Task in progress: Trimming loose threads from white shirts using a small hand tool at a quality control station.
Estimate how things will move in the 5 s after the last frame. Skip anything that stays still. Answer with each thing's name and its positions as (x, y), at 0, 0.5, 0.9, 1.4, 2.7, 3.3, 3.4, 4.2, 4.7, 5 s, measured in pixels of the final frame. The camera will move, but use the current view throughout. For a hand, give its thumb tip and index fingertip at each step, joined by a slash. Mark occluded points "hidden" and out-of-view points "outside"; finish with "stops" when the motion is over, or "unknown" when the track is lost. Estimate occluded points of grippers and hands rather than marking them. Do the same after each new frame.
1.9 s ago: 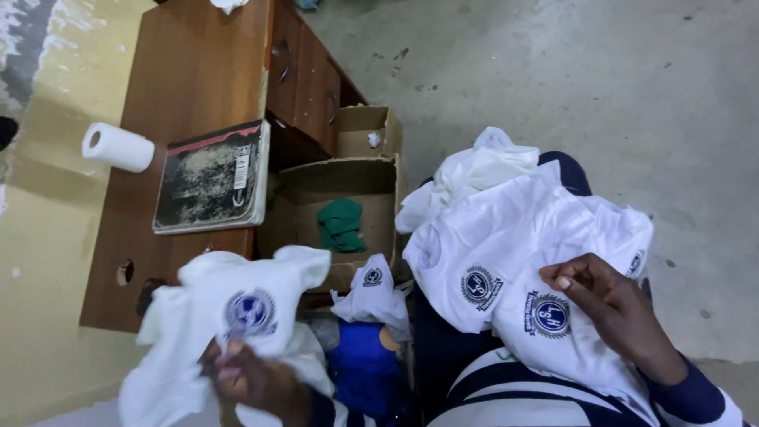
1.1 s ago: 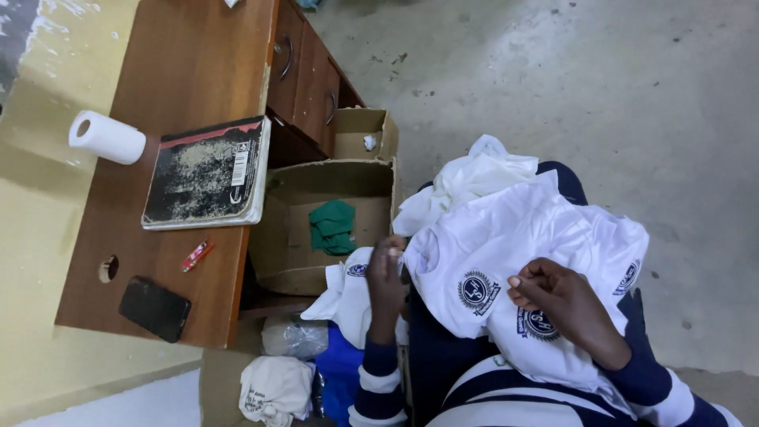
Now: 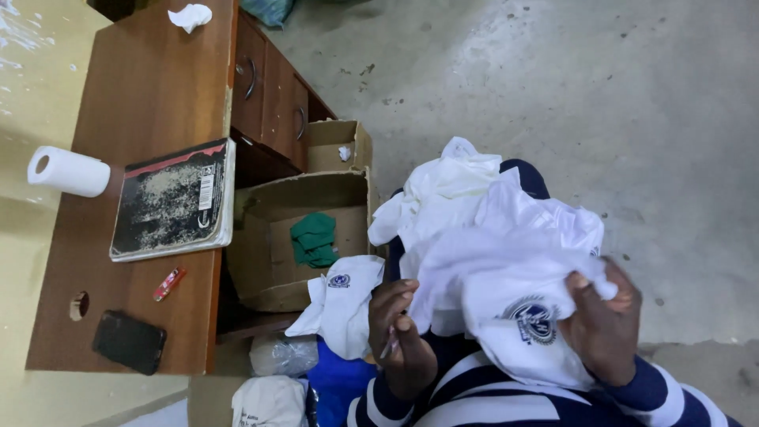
white shirt with navy crest: (504, 261) (504, 257) (478, 231) (491, 258) (494, 271) (494, 275) stops
small pink thread snips: (389, 344) (380, 329) hidden hidden (480, 315) (487, 315) (487, 313) (488, 313) (491, 315) (482, 313)
left hand: (406, 323)/(414, 299) (399, 300)/(404, 288) (501, 362)/(510, 353) (443, 298)/(445, 266) (495, 314)/(482, 289) (498, 317)/(489, 294) (495, 316)/(488, 295) (496, 317)/(488, 297) (498, 320)/(488, 294) (488, 316)/(490, 297)
right hand: (568, 279)/(563, 284) (546, 299)/(610, 273) (532, 227)/(531, 222) (551, 261)/(523, 256) (522, 317)/(519, 291) (520, 298)/(517, 287) (518, 301)/(516, 289) (527, 317)/(518, 298) (520, 310)/(517, 296) (527, 319)/(519, 299)

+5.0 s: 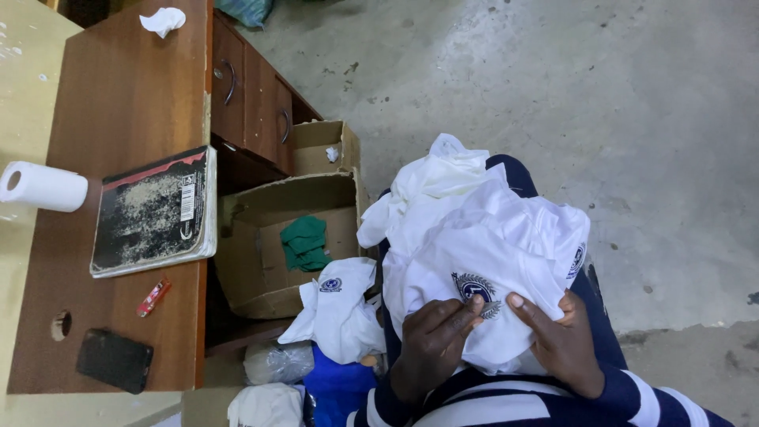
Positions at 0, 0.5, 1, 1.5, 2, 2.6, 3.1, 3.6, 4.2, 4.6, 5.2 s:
small pink thread snips: (472, 314) (466, 315) (468, 316) (467, 315) (453, 307) (456, 304) (454, 306) (457, 303) (444, 314) (450, 326) (454, 326)
left hand: (479, 316)/(479, 298) (475, 316)/(468, 298) (476, 315)/(473, 298) (476, 316)/(471, 298) (472, 310)/(478, 294) (463, 305)/(482, 297) (470, 311)/(478, 293) (462, 309)/(484, 298) (464, 316)/(468, 300) (471, 322)/(473, 308) (476, 326)/(478, 309)
right hand: (518, 315)/(510, 296) (513, 318)/(505, 301) (506, 305)/(515, 319) (507, 305)/(514, 318) (510, 299)/(521, 287) (507, 302)/(521, 298) (507, 299)/(513, 277) (501, 300)/(508, 279) (513, 289)/(509, 267) stops

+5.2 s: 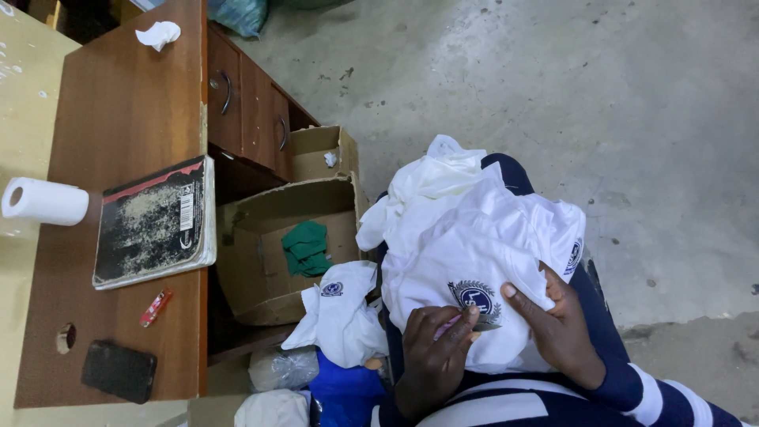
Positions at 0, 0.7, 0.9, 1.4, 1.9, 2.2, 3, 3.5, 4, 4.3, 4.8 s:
small pink thread snips: (449, 325) (448, 323) (444, 324) (444, 321) (450, 329) (460, 326) (477, 328) (480, 331) stops
left hand: (472, 324)/(472, 307) (468, 319)/(473, 309) (464, 319)/(467, 309) (465, 316)/(470, 307) (469, 327)/(468, 311) (468, 323)/(473, 312) (473, 331)/(471, 314) (481, 339)/(474, 319) (482, 337)/(474, 318) (483, 338)/(477, 318) (477, 333)/(480, 317)
right hand: (506, 288)/(501, 265) (505, 289)/(497, 266) (503, 290)/(496, 272) (503, 289)/(499, 273) (506, 285)/(503, 269) (508, 287)/(506, 278) (514, 291)/(518, 280) (517, 293)/(525, 282) (518, 292)/(524, 277) (512, 295)/(517, 292) (509, 303)/(522, 311)

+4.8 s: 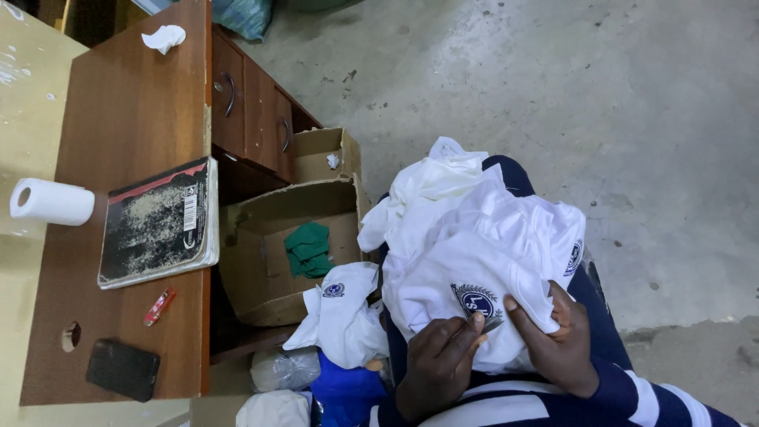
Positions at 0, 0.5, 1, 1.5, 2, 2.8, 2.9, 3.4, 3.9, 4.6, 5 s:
small pink thread snips: (484, 330) (482, 331) (432, 323) hidden hidden (469, 300) (458, 302) (460, 310) stops
left hand: (476, 331)/(479, 315) (481, 333)/(482, 315) (455, 330)/(442, 295) (436, 308)/(424, 271) (439, 291)/(444, 258) (475, 308)/(465, 269) (468, 307)/(455, 269) (468, 310)/(454, 285) (467, 316)/(454, 289) (463, 315)/(451, 288) (462, 308)/(452, 290)
right hand: (509, 301)/(522, 310) (509, 300)/(525, 315) (512, 299)/(517, 298) (522, 315)/(533, 284) (517, 314)/(520, 272) (504, 303)/(495, 268) (507, 315)/(503, 288) (517, 329)/(512, 303) stops

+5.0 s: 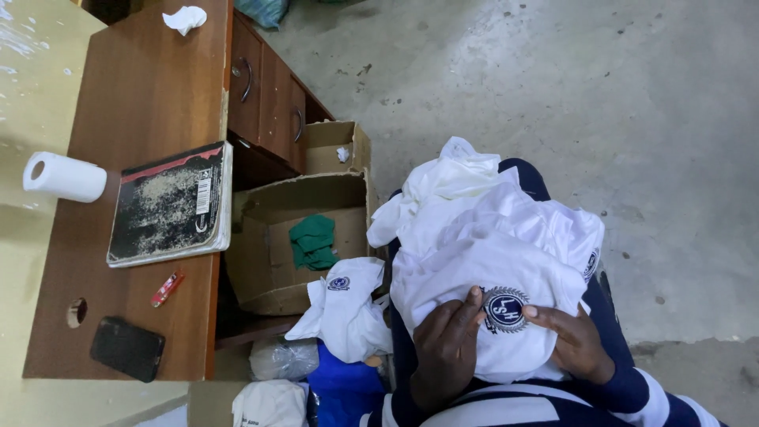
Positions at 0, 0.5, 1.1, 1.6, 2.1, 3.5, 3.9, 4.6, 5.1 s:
right hand: (532, 336)/(532, 312) (530, 339)/(531, 316) (532, 347)/(534, 320) (533, 340)/(534, 318) (531, 332)/(528, 308) (518, 322)/(515, 285) (517, 311)/(518, 273) (523, 324)/(521, 297) (519, 329)/(521, 305)

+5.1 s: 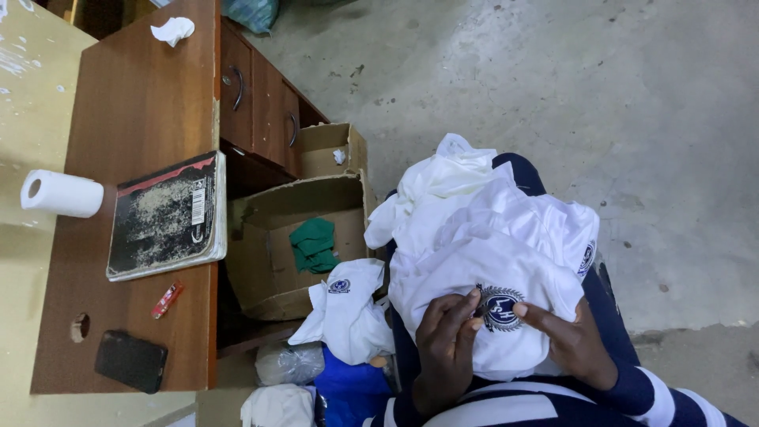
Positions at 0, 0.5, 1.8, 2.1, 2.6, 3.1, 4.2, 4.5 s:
small pink thread snips: (476, 312) (477, 313) (473, 308) (471, 313) (453, 306) (454, 303) (458, 307) (458, 308)
left hand: (474, 318)/(475, 292) (478, 319)/(477, 292) (478, 301)/(472, 293) (478, 313)/(476, 298) (466, 309)/(476, 298) (459, 305)/(476, 304) (470, 307)/(482, 299) (469, 307)/(481, 300)
right hand: (515, 327)/(515, 302) (515, 320)/(515, 283) (517, 326)/(511, 302) (520, 325)/(516, 299) (522, 321)/(513, 300) (514, 335)/(510, 304) (512, 311)/(504, 295) (512, 311)/(505, 295)

